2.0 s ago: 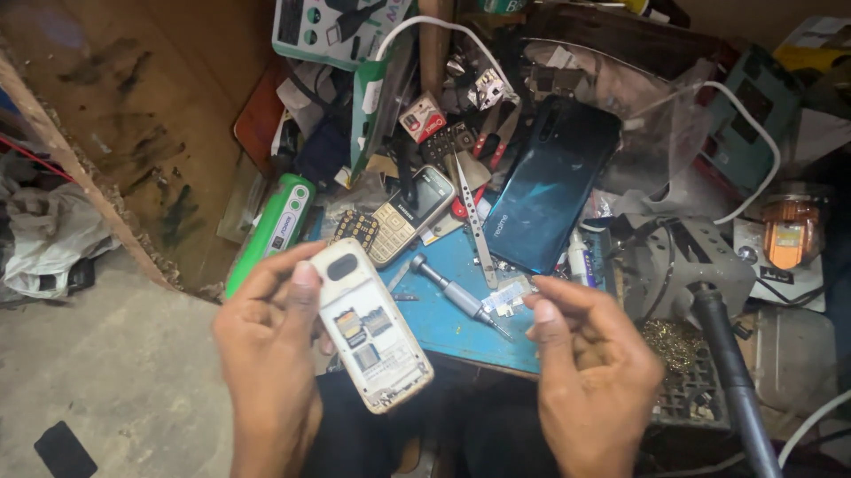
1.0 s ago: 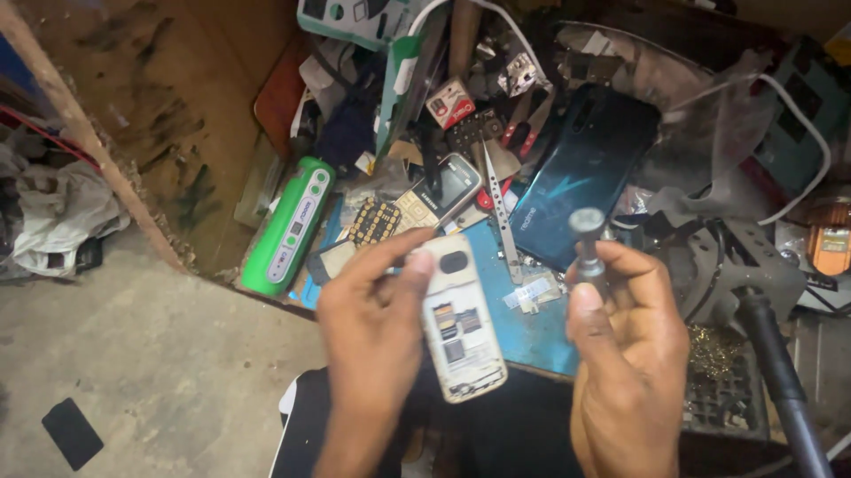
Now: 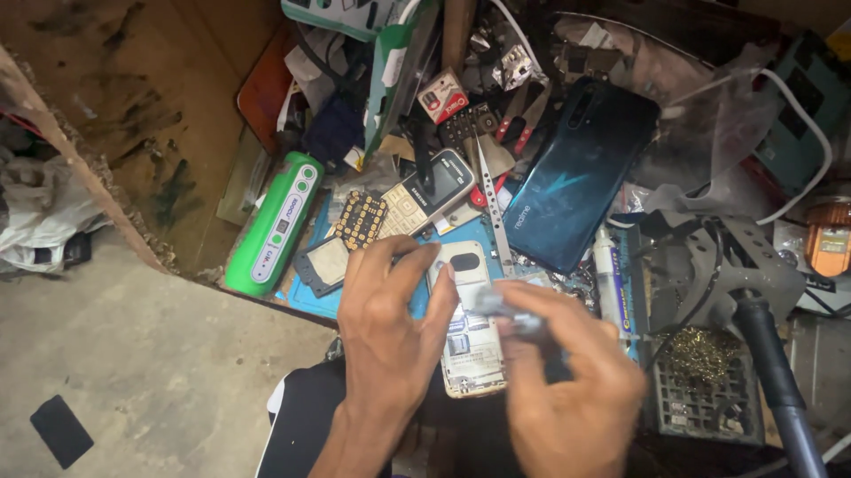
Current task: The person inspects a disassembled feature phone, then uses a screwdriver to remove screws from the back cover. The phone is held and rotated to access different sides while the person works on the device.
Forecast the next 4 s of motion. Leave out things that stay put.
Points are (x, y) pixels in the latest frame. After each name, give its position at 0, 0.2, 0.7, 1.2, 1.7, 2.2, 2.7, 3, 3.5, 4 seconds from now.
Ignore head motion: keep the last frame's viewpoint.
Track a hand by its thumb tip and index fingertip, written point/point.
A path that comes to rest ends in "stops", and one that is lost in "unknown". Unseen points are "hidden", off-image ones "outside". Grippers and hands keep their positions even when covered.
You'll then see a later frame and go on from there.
white feature phone with open back: (467, 320) (468, 319) (474, 319) (457, 328) (424, 311) (426, 296) (430, 299) stops
grey precision screwdriver: (512, 316) (609, 297) (626, 292) (610, 308) (615, 315) (631, 317) (594, 312) (576, 309) (568, 318) (556, 314)
left hand: (447, 274)/(433, 245) (452, 274)/(431, 239) (522, 345)/(444, 259) (483, 389)/(426, 301) (409, 361)/(389, 288) (420, 340)/(437, 278) (463, 321)/(476, 273) stops
right hand: (506, 331)/(507, 287) (552, 289)/(550, 252) (563, 278)/(556, 252) (560, 289)/(552, 269) (571, 288)/(561, 271) (583, 296)/(582, 273) (551, 305)/(573, 276) (543, 311)/(568, 286) (532, 321)/(558, 301) (522, 318)/(536, 301)

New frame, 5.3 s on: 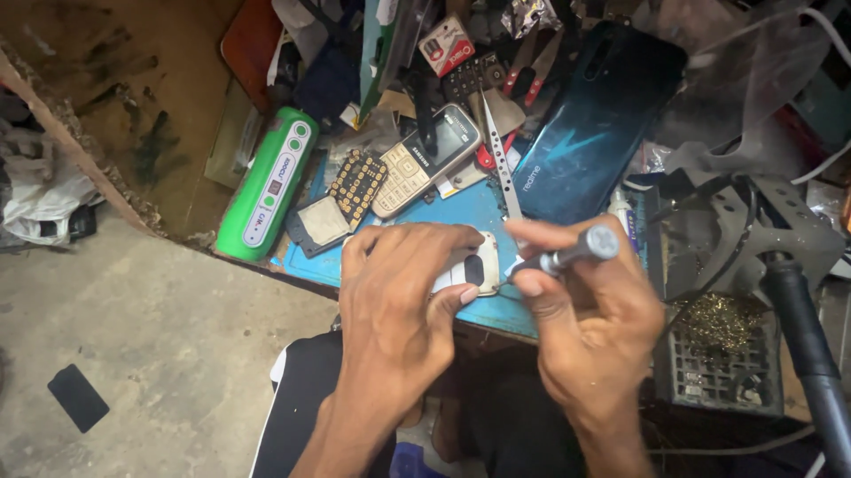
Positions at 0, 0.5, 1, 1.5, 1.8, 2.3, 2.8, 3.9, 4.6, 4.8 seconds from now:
grey precision screwdriver: (553, 262) (555, 258) (551, 270) (553, 279) (564, 262) (555, 259) (557, 259) (567, 262) (609, 274) (577, 265)
right hand: (511, 269)/(524, 221) (515, 275)/(533, 227) (502, 277)/(519, 238) (490, 290)/(511, 249) (523, 266)/(553, 205) (508, 264)/(527, 229) (506, 268)/(534, 222) (513, 269)/(541, 226) (613, 264)/(583, 242) (546, 256)/(542, 261)

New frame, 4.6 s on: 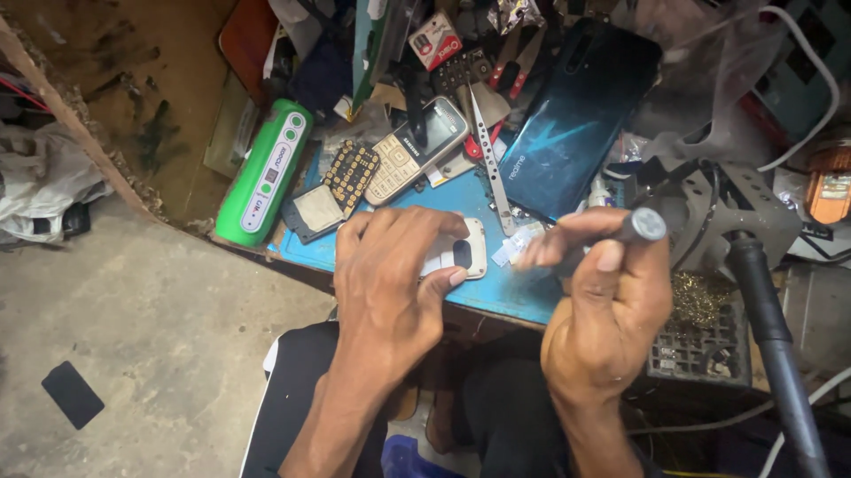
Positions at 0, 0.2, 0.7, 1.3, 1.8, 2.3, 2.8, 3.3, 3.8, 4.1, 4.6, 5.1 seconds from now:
grey precision screwdriver: (588, 248) (559, 242) (568, 254) (557, 251) (551, 244) (540, 236) (551, 230) (568, 235) (572, 237) (561, 234) (599, 235) (529, 264)
left hand: (458, 266)/(457, 229) (460, 263)/(458, 229) (461, 265)/(456, 230) (462, 265)/(456, 231) (462, 262)/(456, 231) (462, 263)/(457, 229) (460, 265)/(455, 232) (459, 266)/(457, 235) (463, 275)/(467, 261) (483, 291)/(471, 269) (470, 278)/(473, 266) (463, 265)/(468, 260)
right hand: (591, 239)/(564, 220) (530, 234)/(528, 241) (579, 237)/(545, 233) (560, 234)/(529, 236) (500, 236)/(514, 228) (497, 236)/(512, 224) (538, 239)/(532, 194) (576, 215)/(554, 203) (597, 217)/(569, 209) (585, 224)/(555, 223) (605, 222)/(577, 223) (493, 267)/(490, 250)

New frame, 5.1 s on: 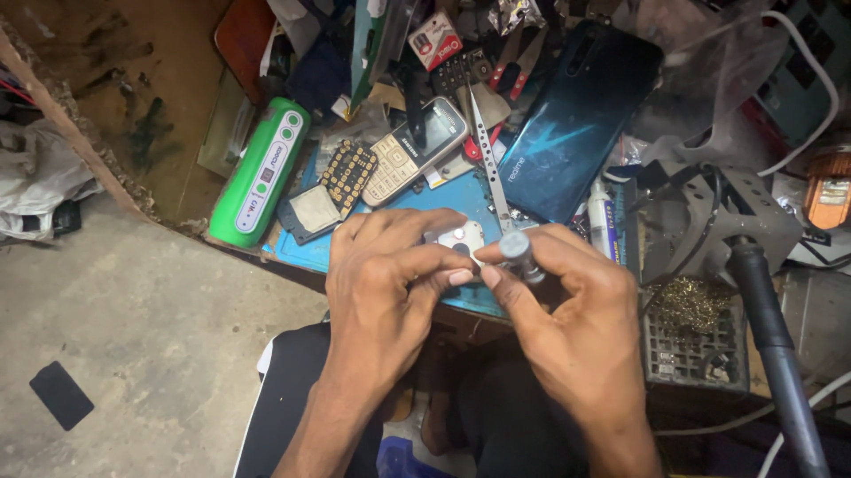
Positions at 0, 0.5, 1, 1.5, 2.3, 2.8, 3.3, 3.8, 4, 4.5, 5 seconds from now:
grey precision screwdriver: (527, 267) (514, 282) (530, 283) (531, 287) (582, 255) (566, 213) (557, 203) stops
left hand: (460, 267)/(465, 262) (460, 261)/(467, 264) (469, 287)/(463, 220) (462, 281)/(456, 220) (457, 283)/(445, 208) (456, 282)/(447, 212) (465, 275)/(452, 208) (466, 272)/(453, 210) (468, 272)/(455, 210) stops
right hand: (490, 270)/(487, 252) (478, 268)/(471, 250) (510, 290)/(518, 278) (500, 297)/(511, 275) (541, 258)/(530, 214) (541, 204)/(561, 177) (537, 195)/(550, 175) stops

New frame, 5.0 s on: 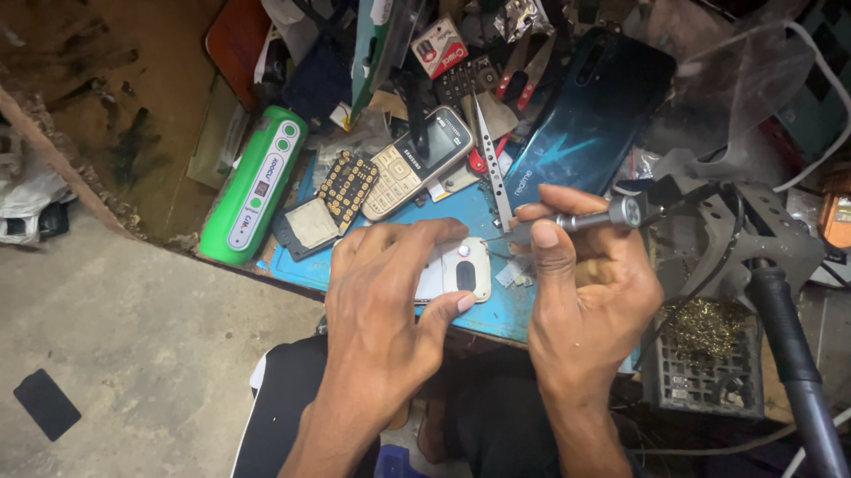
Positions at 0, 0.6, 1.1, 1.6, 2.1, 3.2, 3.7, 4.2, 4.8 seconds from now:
grey precision screwdriver: (564, 224) (543, 214) (546, 217) (532, 210) (536, 224) (543, 206) (534, 207) stops
right hand: (538, 216)/(553, 191) (531, 215)/(514, 193) (516, 214)/(524, 173) (500, 203)/(501, 200) (511, 214)/(497, 207) (510, 204)/(515, 185) (500, 200)/(490, 189) (530, 207)/(514, 186) (508, 209)/(512, 167)

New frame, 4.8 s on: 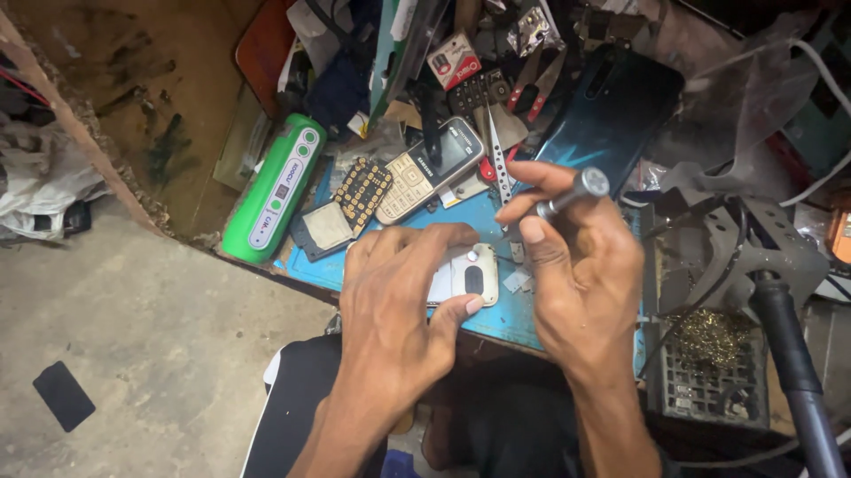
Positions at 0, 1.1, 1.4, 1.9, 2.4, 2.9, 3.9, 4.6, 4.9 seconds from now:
grey precision screwdriver: (547, 208) (546, 209) (562, 207) (588, 191) (570, 209) (567, 214) (565, 215) (564, 216) (554, 212)
left hand: (478, 296)/(470, 236) (490, 293)/(470, 235) (486, 297)/(472, 238) (485, 295)/(470, 237) (498, 290)/(467, 251) (490, 293)/(459, 262) (487, 294)/(455, 265) (491, 292)/(455, 264) (495, 292)/(457, 261)
right hand: (522, 215)/(525, 176) (513, 196)/(507, 193) (527, 204)/(537, 168) (572, 200)/(583, 153) (561, 215)/(569, 176) (555, 222)/(562, 186) (553, 223)/(560, 188) (550, 223)/(558, 187) (538, 215)/(543, 194)

